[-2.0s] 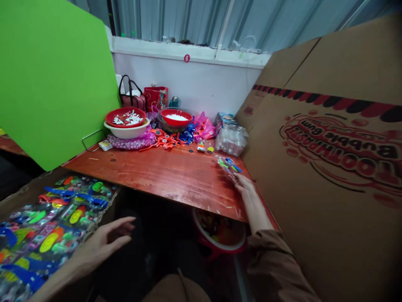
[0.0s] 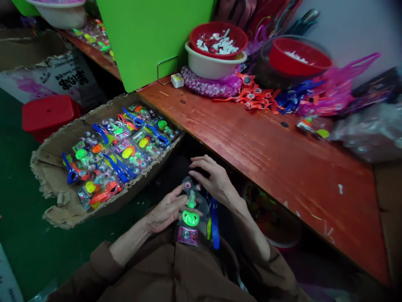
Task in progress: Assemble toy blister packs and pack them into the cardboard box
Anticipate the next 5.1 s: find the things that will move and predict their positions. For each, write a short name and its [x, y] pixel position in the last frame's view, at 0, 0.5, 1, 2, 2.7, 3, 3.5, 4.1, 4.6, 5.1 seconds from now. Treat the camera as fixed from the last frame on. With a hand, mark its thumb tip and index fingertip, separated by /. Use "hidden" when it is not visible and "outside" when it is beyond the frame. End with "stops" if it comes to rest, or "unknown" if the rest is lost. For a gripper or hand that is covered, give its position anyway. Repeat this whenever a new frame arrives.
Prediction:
blister pack with green pacifier and blue watch: [197, 216] [191, 208] [148, 154] [143, 140] [157, 136] stops
left hand: [189, 198]/[193, 183] [182, 191]/[187, 179] [134, 155]/[133, 142] [145, 151]/[146, 138] [237, 144]/[243, 129] [256, 147]/[260, 135] [247, 143]/[266, 130] [286, 143]/[297, 136] outside outside
right hand: [193, 171]/[191, 169] [208, 193]/[205, 183] [161, 141]/[161, 136] [154, 136]/[155, 130] unknown

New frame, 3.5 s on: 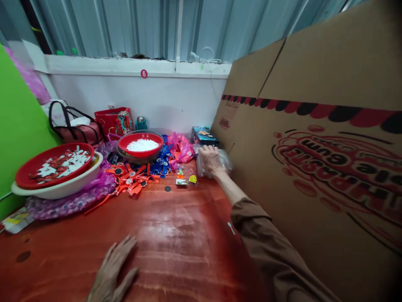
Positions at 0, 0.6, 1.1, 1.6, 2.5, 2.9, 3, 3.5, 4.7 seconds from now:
clear plastic blister tray: hidden hidden hidden hidden [214, 185] [224, 204] [219, 219] outside outside
left hand: [131, 265]/[136, 241] [150, 259]/[153, 245] [216, 159]/[217, 152] [213, 156]/[213, 152] [167, 274]/[170, 251] outside outside outside unknown
right hand: [202, 153]/[200, 153] [204, 170]/[207, 159] [213, 171]/[215, 159] [218, 173]/[217, 164] [217, 193]/[219, 188] [231, 202]/[230, 200] [231, 224]/[227, 216] outside outside

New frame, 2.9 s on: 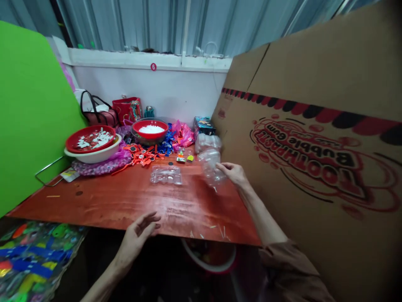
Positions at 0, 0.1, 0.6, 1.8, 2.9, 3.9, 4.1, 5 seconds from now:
clear plastic blister tray: [211, 168] [205, 173] [138, 223] [154, 225] [141, 209] [137, 205] [138, 206] [132, 205]
left hand: [154, 221]/[157, 212] [154, 225]/[155, 211] [138, 246]/[134, 216] [152, 264]/[156, 224] [140, 234]/[146, 206] [141, 228]/[144, 200] [131, 230]/[136, 203] [135, 227]/[139, 201]
right hand: [215, 165]/[216, 166] [211, 172]/[211, 173] [146, 244]/[149, 231] [158, 250]/[155, 231] [142, 227]/[145, 216] [136, 224]/[141, 213] [146, 222]/[143, 212] [137, 225]/[135, 215]

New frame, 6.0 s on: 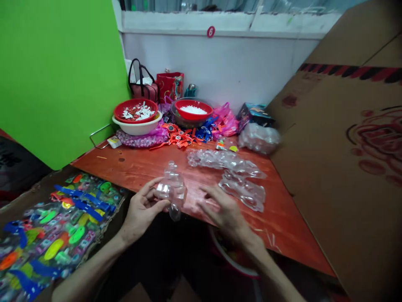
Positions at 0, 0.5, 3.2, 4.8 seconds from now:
clear plastic blister tray: [171, 190] [183, 222] hidden hidden
clear plastic blister tray: [217, 159] [217, 159] [217, 159] [287, 95]
clear plastic blister tray: [226, 159] [226, 159] [259, 128] [262, 129]
left hand: [169, 201]/[163, 179] [184, 251]/[172, 208] unknown
right hand: [199, 202]/[198, 188] [199, 245]/[193, 236] [249, 131]/[253, 122] [291, 97]/[288, 96]

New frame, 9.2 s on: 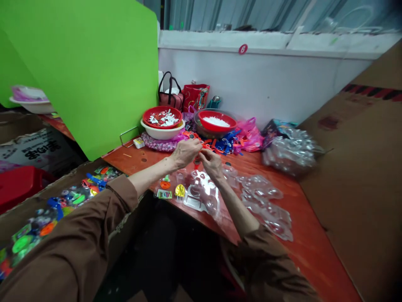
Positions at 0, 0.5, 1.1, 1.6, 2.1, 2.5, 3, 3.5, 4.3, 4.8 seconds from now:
blister pack with orange pacifier: [171, 186] [171, 186] [171, 186] [171, 186] [171, 186] [171, 186] [171, 186] [171, 186] [169, 187] [154, 259]
orange toy watch: [199, 156] [197, 253] [179, 293] [184, 289] [169, 279] [151, 265] [148, 268] [182, 187] [178, 188] [166, 263]
left hand: [200, 150]/[199, 150] [178, 225]/[188, 225] [178, 258]/[178, 247] [179, 272]/[183, 265] [166, 255]/[177, 264] [153, 245]/[155, 244] [154, 228]/[160, 224] [158, 204]/[150, 195] [160, 195]/[158, 190] [133, 276]/[137, 271]
right hand: [198, 152]/[196, 148] [204, 274]/[193, 268] [186, 300]/outside [184, 275]/[183, 278] [177, 263]/[175, 261] [151, 289]/[139, 284] [159, 264]/[156, 245] [187, 171]/[188, 173] [180, 173]/[178, 169] [171, 236]/[170, 227]

